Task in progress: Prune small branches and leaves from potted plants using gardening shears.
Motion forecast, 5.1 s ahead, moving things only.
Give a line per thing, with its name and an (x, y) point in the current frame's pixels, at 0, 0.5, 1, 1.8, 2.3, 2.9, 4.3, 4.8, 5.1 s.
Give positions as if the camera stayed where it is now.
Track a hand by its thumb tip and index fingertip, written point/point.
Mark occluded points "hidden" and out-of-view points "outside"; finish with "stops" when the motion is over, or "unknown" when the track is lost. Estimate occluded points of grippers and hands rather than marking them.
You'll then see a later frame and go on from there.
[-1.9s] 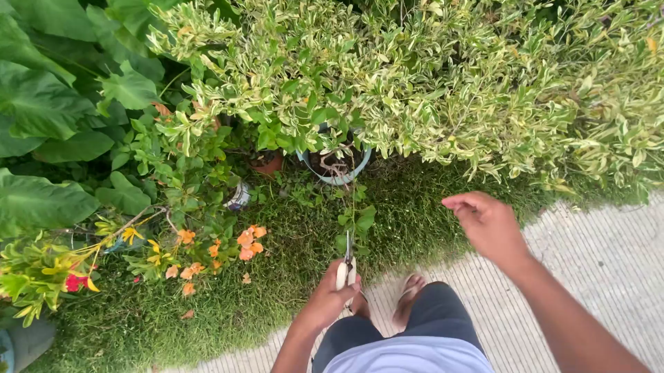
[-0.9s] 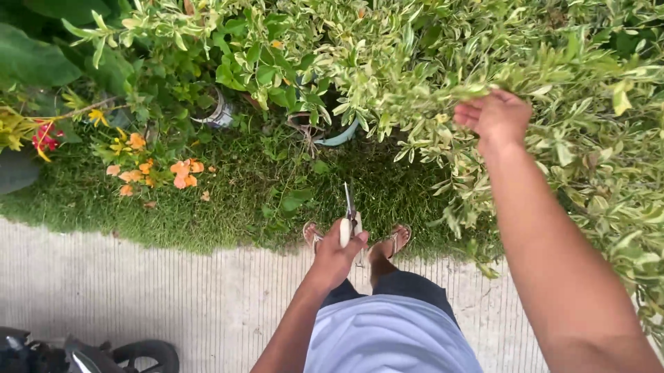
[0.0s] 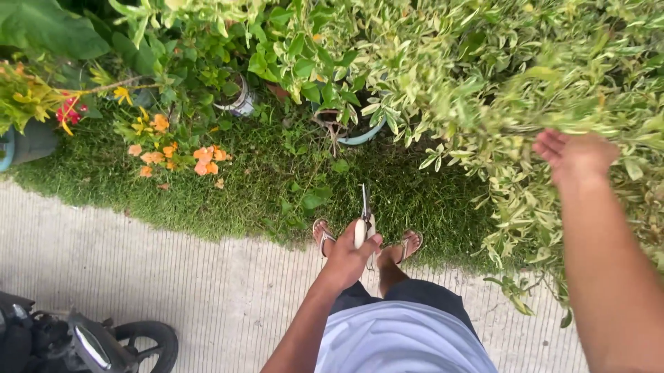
white-handled pruning shears: (365, 221) (358, 209) (361, 200) (358, 202) (357, 207) (359, 210) (355, 215) (331, 215) (294, 207)
left hand: (378, 238)/(374, 233) (373, 226)/(370, 219) (375, 218)/(371, 216) (371, 218)/(368, 212) (369, 225)/(364, 224) (371, 228)/(364, 222) (368, 233)/(364, 225) (344, 229)/(342, 224) (309, 217)/(308, 220)
right hand: (593, 136)/(584, 132) (420, 180)/(424, 167) (399, 194)/(408, 163) (423, 209)/(427, 186) (455, 158)/(461, 161) (454, 205)/(464, 190) (489, 197)/(512, 198) (442, 209)/(436, 200) (352, 228)/(345, 224)

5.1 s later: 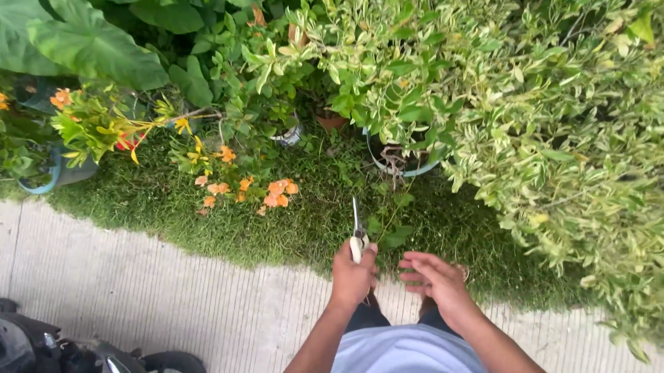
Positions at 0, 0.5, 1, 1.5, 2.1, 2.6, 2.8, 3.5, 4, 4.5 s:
white-handled pruning shears: (358, 236) (359, 233) (352, 238) (345, 245) (351, 250) (369, 248) (365, 239) (364, 201) (356, 200) (358, 194)
long thin leafy twig: (393, 220) (393, 220) (393, 220) (419, 207) (463, 215) (456, 199) (440, 200) (463, 206) (442, 211) (444, 198)
left hand: (375, 247)/(371, 250) (373, 243)/(375, 239) (367, 248)/(365, 240) (356, 256)/(360, 247) (364, 258)/(366, 251) (383, 258)/(379, 248) (378, 246)/(373, 240) (375, 210)/(372, 198) (367, 207)/(364, 198) (369, 201)/(364, 190)
right hand: (418, 262)/(407, 256) (400, 258)/(390, 252) (435, 236)/(427, 233) (426, 199)/(427, 202) (470, 208)/(474, 205) (466, 199)/(469, 194) (457, 204)/(459, 199) (482, 208)/(484, 206) (465, 201)/(468, 189) (456, 200)/(463, 178)

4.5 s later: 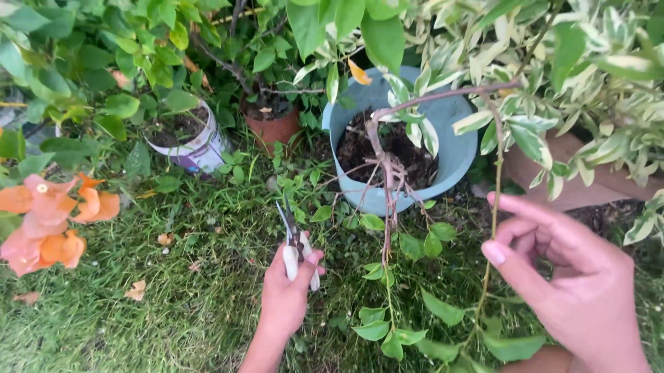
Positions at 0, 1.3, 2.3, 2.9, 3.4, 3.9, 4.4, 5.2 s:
white-handled pruning shears: (295, 245) (280, 219) (282, 242) (264, 240) (330, 177) (364, 127) (373, 124) (369, 127)
long thin leafy twig: (491, 247) (504, 217) (487, 232) (483, 225) (492, 237) stops
left hand: (313, 257)/(307, 237) (289, 235)/(268, 207) (300, 252)/(289, 237) (281, 250)/(267, 236) (335, 205)/(313, 218) (361, 169)/(334, 155) (366, 167)/(345, 157) (366, 165)/(332, 139)
right hand: (492, 253)/(501, 201) (474, 251)/(476, 206) (470, 252)/(475, 208) (476, 252)/(476, 214) (457, 248)/(470, 233) stops

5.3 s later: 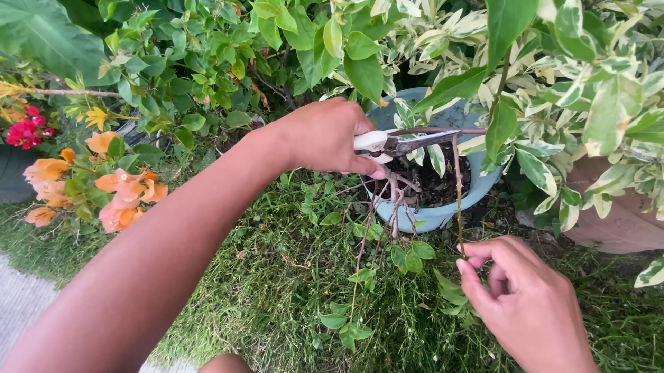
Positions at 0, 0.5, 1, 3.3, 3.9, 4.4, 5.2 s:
white-handled pruning shears: (386, 145) (390, 146) (393, 150) (175, 267) (226, 296) (303, 296) (315, 251)
long thin leafy twig: (463, 252) (466, 250) (467, 251) hidden (274, 235) stops
left hand: (379, 180)/(358, 157) (383, 180)/(365, 166) (387, 185)/(355, 164) (196, 267)/(201, 262) (225, 308)/(246, 285) (306, 298)/(319, 289) (327, 263)/(319, 246)

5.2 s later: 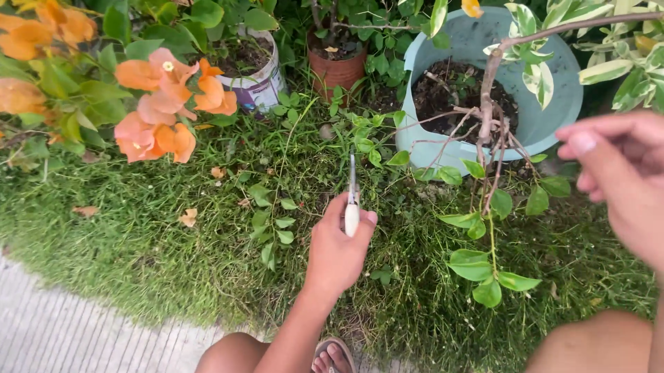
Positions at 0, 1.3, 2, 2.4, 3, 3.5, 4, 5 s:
white-handled pruning shears: (353, 202) (381, 205) (374, 201) (368, 197) (360, 193) (355, 197) (393, 246) (441, 237)
light blue pot with woody plant: (486, 95) (486, 95) (486, 95) (487, 100) (484, 103) (489, 104) (468, 110) (468, 110)
left hand: (372, 214)/(355, 197) (394, 220)/(378, 203) (393, 213)/(376, 196) (389, 209)/(376, 194) (380, 207)/(372, 190) (374, 205)/(370, 199) (409, 244)/(405, 243) (450, 256)/(435, 225)
right hand: (579, 139)/(569, 133) (504, 93)/(512, 89) (562, 142)/(553, 131) (544, 145)/(542, 149) (519, 147)/(508, 153) (507, 156)/(498, 167) (424, 259)/(415, 249) (434, 262)/(421, 247)

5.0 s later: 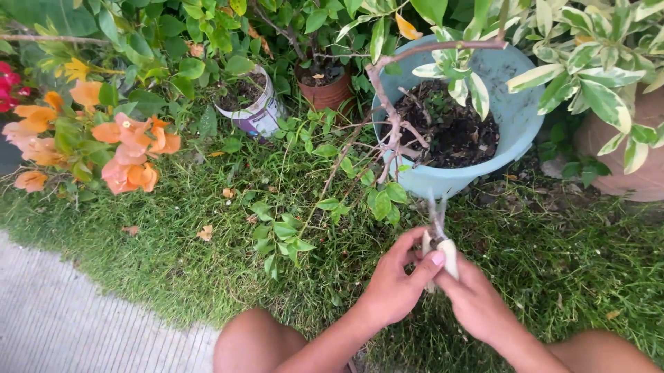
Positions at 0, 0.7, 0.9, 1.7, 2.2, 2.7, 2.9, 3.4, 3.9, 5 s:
white-handled pruning shears: (438, 242) (434, 230) (431, 229) (432, 226) (433, 227) (444, 221) (450, 219) (447, 221) (450, 217) (475, 186)
left hand: (439, 260)/(429, 231) (392, 219)/(393, 208) (409, 193)/(402, 176) (367, 167)/(360, 159) (362, 162)/(356, 156) (402, 189)/(393, 174) (379, 205)/(379, 182) (344, 243)/(349, 233) (360, 237)/(360, 227) (405, 175)/(411, 174)
right hand: (434, 268)/(423, 253) (428, 255)/(427, 253) (425, 254)/(425, 252) (428, 253)/(428, 253) (428, 253)/(428, 252) (439, 244)/(455, 215) (443, 244)/(451, 213) (440, 246)/(448, 212) (449, 247)/(455, 215) (466, 209)/(480, 205)

